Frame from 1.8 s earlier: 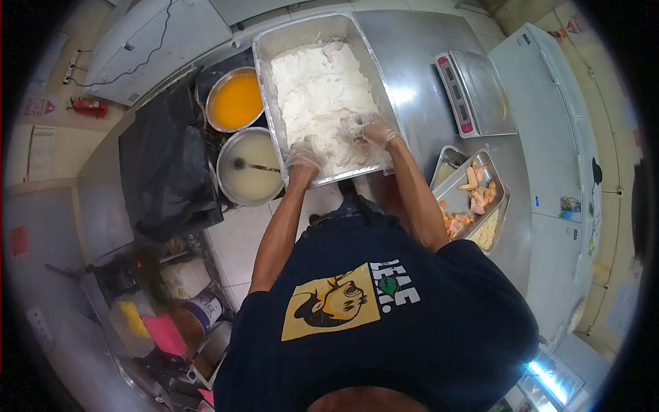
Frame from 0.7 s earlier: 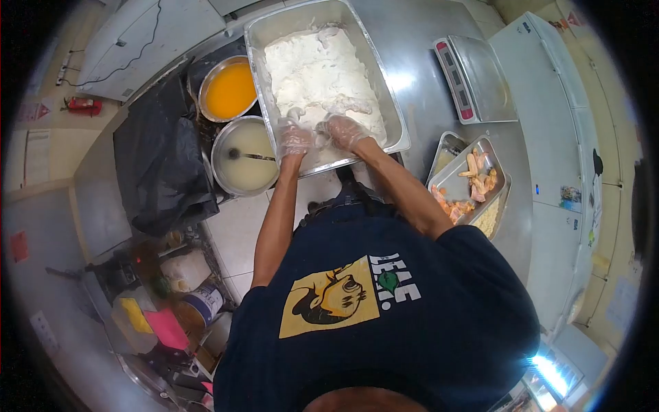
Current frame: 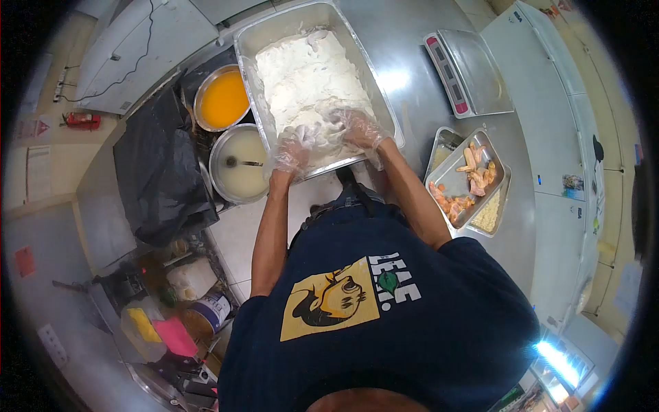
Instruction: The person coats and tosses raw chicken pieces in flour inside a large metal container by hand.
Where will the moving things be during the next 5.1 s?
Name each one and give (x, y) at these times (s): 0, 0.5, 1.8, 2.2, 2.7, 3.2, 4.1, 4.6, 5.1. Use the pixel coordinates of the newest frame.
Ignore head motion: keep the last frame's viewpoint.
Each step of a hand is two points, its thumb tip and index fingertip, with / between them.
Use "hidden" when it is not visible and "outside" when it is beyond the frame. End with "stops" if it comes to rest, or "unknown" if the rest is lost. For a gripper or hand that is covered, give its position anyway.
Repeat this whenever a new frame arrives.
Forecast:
flour-coated chicken piece: (337, 119) (328, 91) (315, 43) stops
left hand: (309, 140)/(303, 128) (306, 147)/(299, 130) (319, 132)/(316, 115) (314, 135)/(312, 123) (307, 141)/(297, 134) (318, 123)/(318, 116) (294, 118)/(290, 115) (298, 111)/(288, 112) (269, 80)/(264, 88)
right hand: (335, 132)/(333, 117) (327, 91)/(333, 89) (355, 129)/(359, 122) (345, 127)/(348, 116) (339, 120)/(337, 111) (340, 116)/(339, 111) (342, 119)/(345, 109) (342, 120)/(347, 114) (342, 123)/(341, 113)

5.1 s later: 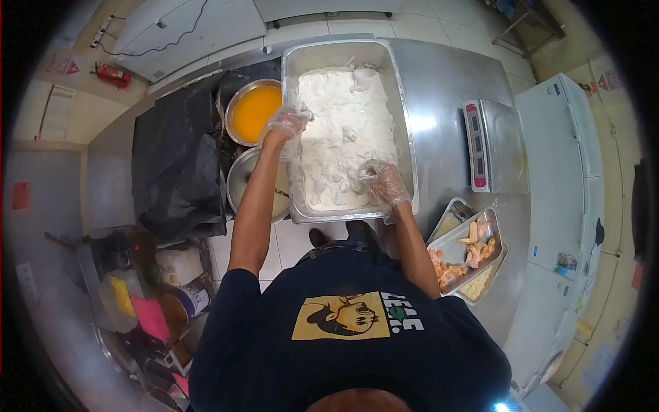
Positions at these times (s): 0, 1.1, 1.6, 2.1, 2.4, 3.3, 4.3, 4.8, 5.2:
flour-coated chicken piece: (368, 171) (366, 167) (366, 73) stops
left hand: (310, 118)/(302, 123) (249, 99)/(245, 100) (326, 163)/(323, 152) (353, 191)/(343, 187) (339, 174)/(338, 173) (343, 178)/(332, 170) (343, 186)/(346, 185) (350, 190)/(337, 185) (341, 189)/(328, 186)
right hand: (368, 180)/(369, 170) (364, 173)/(366, 164) (372, 85)/(381, 81) (366, 182)/(372, 177) (371, 174)/(371, 172) (376, 159)/(380, 156) (365, 175)/(369, 183) (373, 188)/(376, 185) (381, 190)/(380, 185)

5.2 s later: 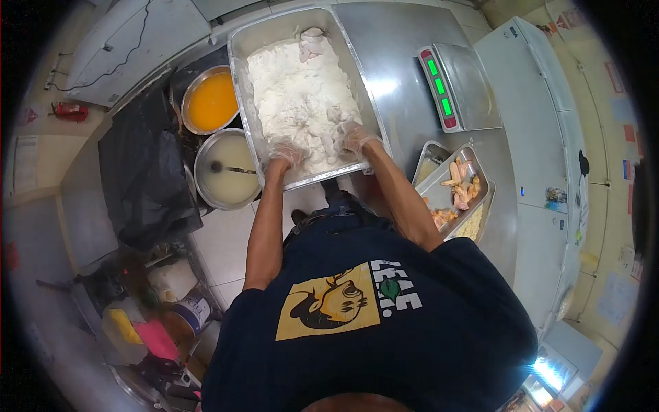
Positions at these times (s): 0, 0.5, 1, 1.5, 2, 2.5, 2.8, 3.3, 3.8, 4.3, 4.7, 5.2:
flour-coated chicken piece: hidden (344, 124) (317, 131) (309, 50) stops
flour-coated chicken piece: hidden hidden hidden hidden (341, 131) (339, 98) (331, 60) (315, 33) stops
flour-coated chicken piece: hidden hidden hidden hidden hidden hidden hidden hidden hidden (327, 125) (330, 120) (316, 63)
left hand: (307, 154)/(295, 154) (314, 145)/(305, 133) (316, 138)/(311, 127) (302, 159)/(289, 157) (313, 145)/(304, 145) (288, 153)/(285, 152) (287, 141)/(284, 143) (304, 81)/(295, 79) (309, 147)/(295, 137) (305, 150)/(294, 141) (287, 126)/(281, 123) (315, 99)/(308, 88)
right hand: (349, 146)/(348, 142) (345, 130)/(347, 122) (328, 136)/(326, 129) (342, 97)/(346, 95) (334, 137)/(340, 132) (337, 94)/(339, 92) (333, 67)/(339, 61) (348, 141)/(350, 140) (351, 131)/(351, 131) (327, 126)/(331, 124) (326, 114)/(331, 109) (330, 106)/(339, 96)

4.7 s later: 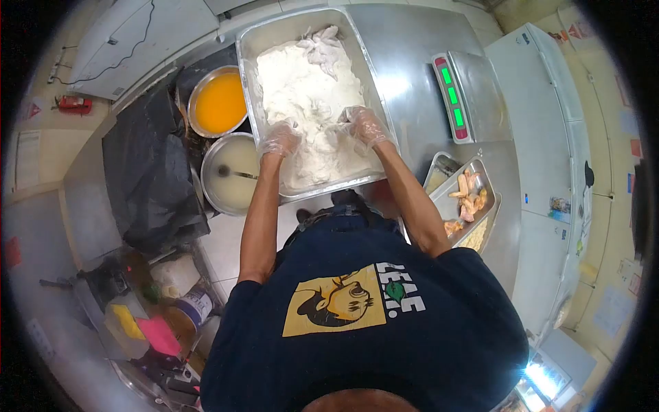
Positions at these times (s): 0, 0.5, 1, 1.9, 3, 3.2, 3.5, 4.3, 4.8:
flour-coated chicken piece: (341, 127) (328, 67) stops
flour-coated chicken piece: hidden hidden hidden hidden (332, 138) (328, 143) (341, 114) (308, 47) (308, 47)
left hand: (297, 133)/(291, 128) (327, 106)/(319, 94) (306, 133)/(308, 126) (319, 158)/(301, 135) (313, 143)/(306, 137) (309, 145)/(309, 140) (308, 155)/(302, 148) (324, 155)/(311, 135) (310, 158)/(298, 147)
right hand: (339, 124)/(344, 119) (342, 114)/(351, 103) (335, 135)/(334, 124) (348, 130)/(356, 129) (332, 146)/(334, 138) (334, 142)/(334, 135) (333, 120)/(335, 115) (335, 148)/(332, 146) (340, 138)/(343, 131)

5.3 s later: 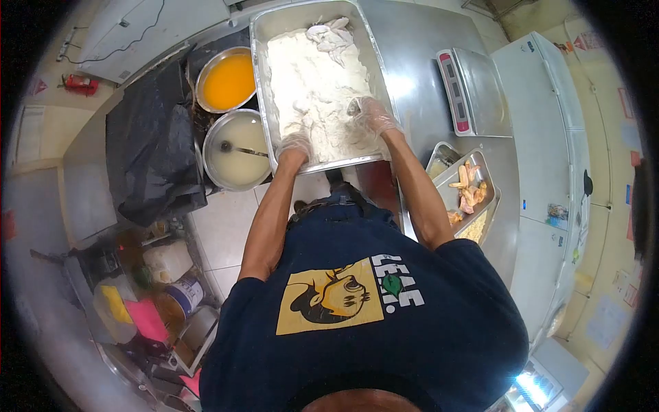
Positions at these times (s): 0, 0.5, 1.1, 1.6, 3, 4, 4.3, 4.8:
flour-coated chicken piece: (355, 108) (360, 51) (333, 43) stops
left hand: (305, 151)/(305, 148) (313, 142)/(303, 129) (324, 143)/(313, 134) (309, 135)/(304, 135) (311, 115)/(305, 109) (324, 144)/(309, 109) (322, 127)/(311, 118) (308, 139)/(302, 136)
right hand: (359, 113)/(357, 111) (355, 57)/(360, 51) (340, 127)/(340, 122) (357, 116)/(358, 113) (356, 101)/(355, 95) (334, 134)/(333, 116) (338, 123)/(337, 120) (352, 122)/(356, 118)

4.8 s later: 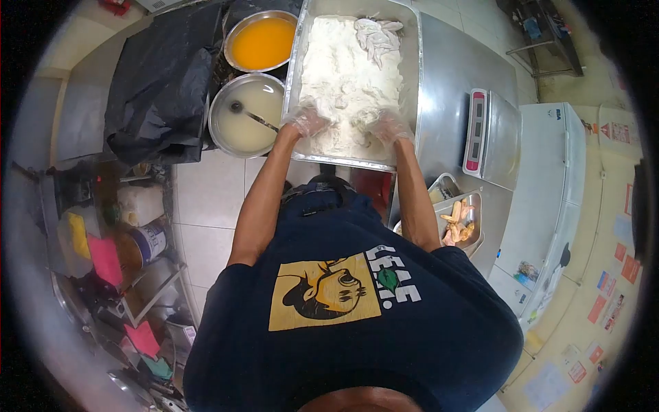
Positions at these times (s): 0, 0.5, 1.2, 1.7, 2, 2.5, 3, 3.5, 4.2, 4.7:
left hand: (322, 126)/(317, 121) (339, 131)/(340, 104) (328, 125)/(325, 123) (332, 144)/(323, 114) (335, 137)/(326, 135) (328, 124)/(328, 128) (330, 132)/(326, 132) (342, 115)/(322, 113) (327, 114)/(321, 112) (326, 111)/(320, 105)
right hand: (372, 126)/(377, 123) (360, 126)/(360, 123) (373, 120)/(370, 112) (357, 147)/(361, 136) (355, 130)/(359, 134) (363, 136)/(361, 122) (371, 134)/(381, 116) (379, 119)/(382, 116) (377, 121)/(383, 118) (377, 117)/(376, 113)

